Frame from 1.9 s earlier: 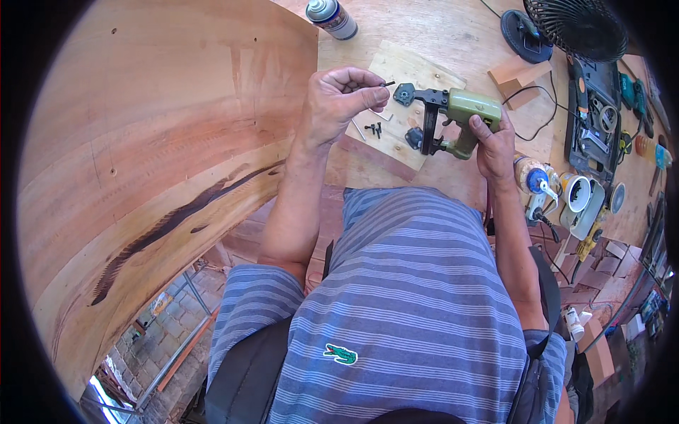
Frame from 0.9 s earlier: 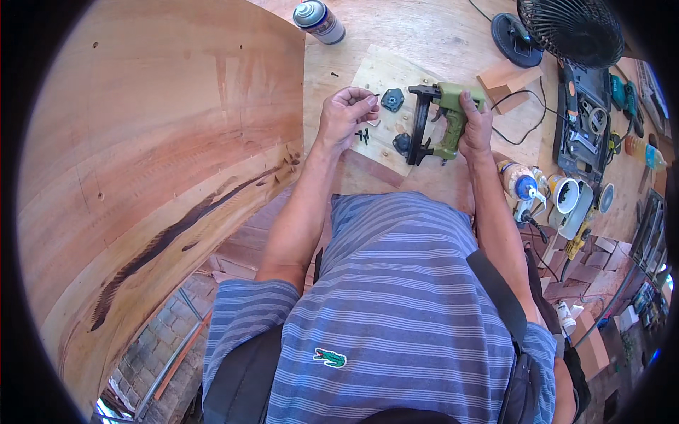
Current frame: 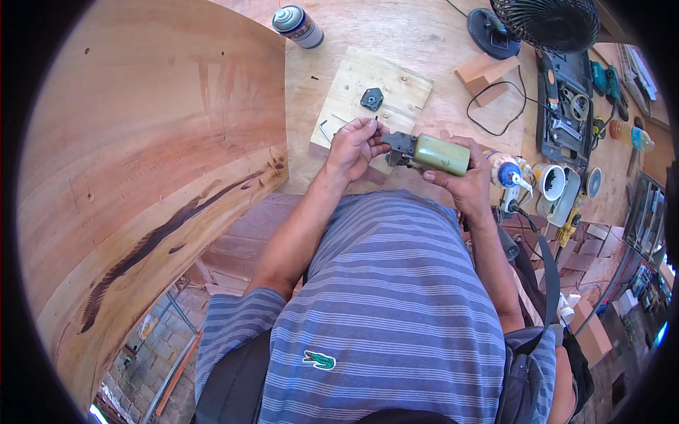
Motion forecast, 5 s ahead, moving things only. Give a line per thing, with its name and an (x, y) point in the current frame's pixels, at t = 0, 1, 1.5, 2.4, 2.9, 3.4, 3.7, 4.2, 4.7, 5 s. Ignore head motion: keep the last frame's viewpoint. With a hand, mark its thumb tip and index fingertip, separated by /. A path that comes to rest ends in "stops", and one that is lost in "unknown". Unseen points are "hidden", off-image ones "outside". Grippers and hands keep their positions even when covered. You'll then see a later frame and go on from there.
green pneumatic staple gun: (430, 154) (254, 119) (258, 118) (255, 114) (260, 110) stops
small black bolt: (376, 120) (284, 168) (317, 156) (323, 149) (325, 132) (333, 122) (336, 115) (365, 77) stops
small black bolt: (314, 77) hidden hidden hidden hidden (321, 81) (340, 79) (374, 77) stops
left hand: (371, 120)/(377, 123) (288, 170)/(291, 166) (320, 159)/(326, 154) (323, 151)/(330, 149) (326, 135)/(332, 134) (334, 125)/(337, 127) (338, 117)/(339, 120) (367, 80)/(366, 76) (353, 67)/(332, 61) (327, 30)/(265, 32)
right hand: (423, 177)/(442, 143) (287, 118)/(257, 103) (285, 120)/(261, 108) (244, 82)/(265, 93) (264, 69)/(272, 84) (324, 86)/(329, 84) (333, 75)/(339, 79) (377, 78)/(379, 79) (380, 82)/(380, 80) (382, 80)/(379, 78)

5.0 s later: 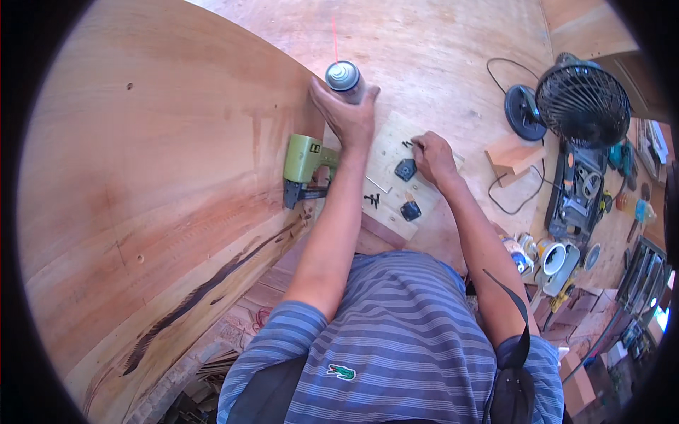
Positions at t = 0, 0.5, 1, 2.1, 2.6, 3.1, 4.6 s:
spray can with red straw: (345, 83) (362, 91) (373, 208) (383, 201) stops
left hand: (374, 90)/(313, 80) (393, 105)/(334, 64) (385, 212)/(370, 169) (390, 204)/(383, 163) stops

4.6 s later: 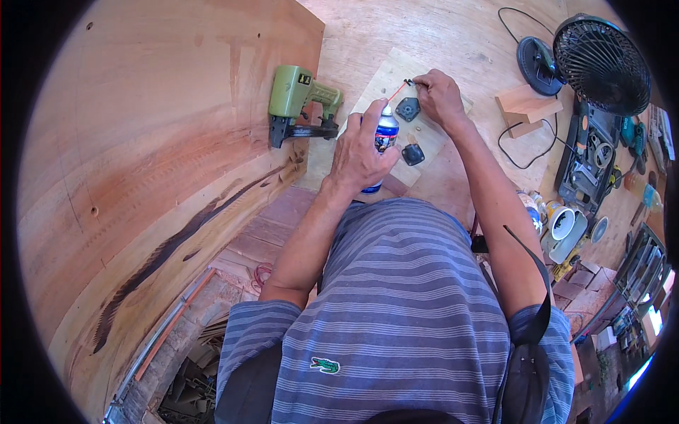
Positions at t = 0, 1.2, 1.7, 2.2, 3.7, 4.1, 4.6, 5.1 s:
green pneumatic staple gun: (295, 102) (295, 102) (295, 102) (295, 102) (385, 122) (490, 173) (487, 170) (480, 162)
spray can with red straw: (382, 140) (383, 142) (377, 140) (368, 31) stops
small black bolt: (412, 82) (413, 81) (412, 81) (412, 80) hidden hidden hidden (412, 112)
left hand: (391, 145)/(380, 101) (391, 148)/(379, 103) (390, 147)/(374, 97) (398, 43)/(337, 8) (330, 173)/(328, 165) (390, 86)/(390, 78) (403, 83)/(403, 78) (409, 112)/(410, 107)
right hand: (420, 85)/(414, 81) (419, 85)/(414, 82) (419, 84)/(413, 81) (427, 93)/(428, 88) (372, 127)/(379, 103) (470, 163)/(485, 155) (467, 163)/(480, 156) (468, 155)/(479, 151)

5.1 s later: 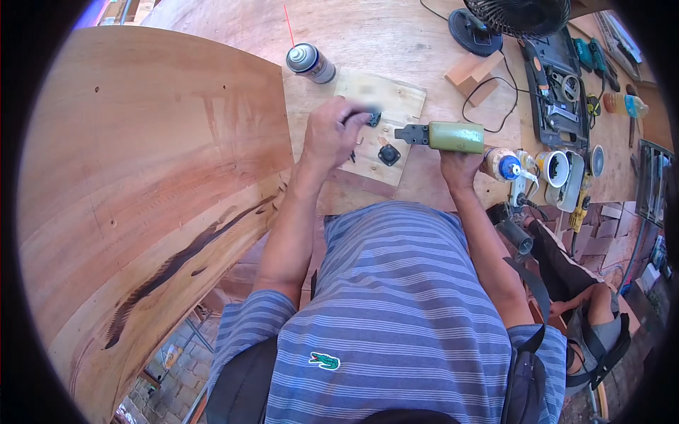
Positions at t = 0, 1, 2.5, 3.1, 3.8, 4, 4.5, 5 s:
green pneumatic staple gun: (446, 137) (418, 140) (438, 129) (448, 128) (440, 125) (441, 126) (441, 122) (445, 127)
small black bolt: (366, 113) hidden (412, 122) (415, 119) hidden hidden hidden hidden
left hand: (365, 115)/(365, 111) (374, 142)/(368, 141) (407, 123)/(407, 115) (413, 122)/(410, 113) (410, 124)/(412, 113) (409, 120)/(405, 114) stops
right hand: (437, 137)/(446, 130) (425, 134)/(431, 127) (433, 134)/(441, 123) stops

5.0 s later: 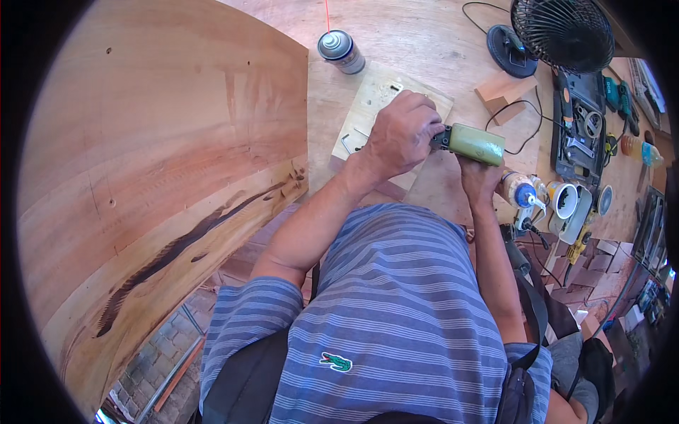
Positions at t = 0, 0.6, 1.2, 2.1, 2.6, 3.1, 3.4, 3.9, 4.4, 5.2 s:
green pneumatic staple gun: (470, 143) (472, 143) (465, 136) (449, 133) (446, 135) (450, 135) (454, 135) (462, 133) (450, 125) (449, 126)
small black bolt: (395, 88) (394, 89) (395, 106) (418, 124) (420, 126) hidden hidden hidden hidden hidden
left hand: (437, 128)/(437, 121) (387, 91)/(389, 85) (392, 107)/(393, 103) (412, 126)/(417, 119) (414, 131)/(421, 125) (422, 131)/(420, 124) (426, 128)/(424, 122) (428, 128)/(425, 122) (415, 119)/(413, 117) (419, 127)/(413, 121)
right hand: (455, 147)/(465, 137) (459, 150)/(469, 139) (456, 144)/(467, 130) (448, 144)/(458, 128) (444, 144)/(455, 133) (449, 145)/(458, 131) (450, 144)/(458, 130) (448, 143)/(459, 126) (438, 133)/(446, 115) (437, 137)/(445, 120)

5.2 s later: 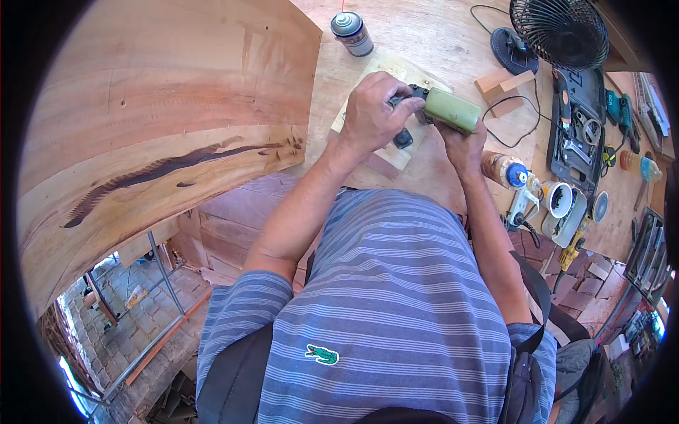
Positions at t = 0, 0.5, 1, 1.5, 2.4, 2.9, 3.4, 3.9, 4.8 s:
green pneumatic staple gun: (446, 109) (451, 109) (454, 108) (451, 106) (446, 103) (445, 103) (431, 108) stops
small black bolt: hidden hidden hidden (422, 83) (419, 81) (419, 81) (404, 87) (400, 87) hidden
silver hex key: hidden hidden hidden (373, 117) (358, 91) (358, 96) (383, 89) (398, 78) (409, 79)
left hand: (415, 99)/(409, 94) (417, 96)/(412, 93) (415, 95)/(412, 88) (367, 119)/(365, 115) (355, 81)/(359, 81) (362, 94)/(364, 92) (380, 68)/(377, 68) (397, 61)/(392, 60) (395, 73)/(411, 69)

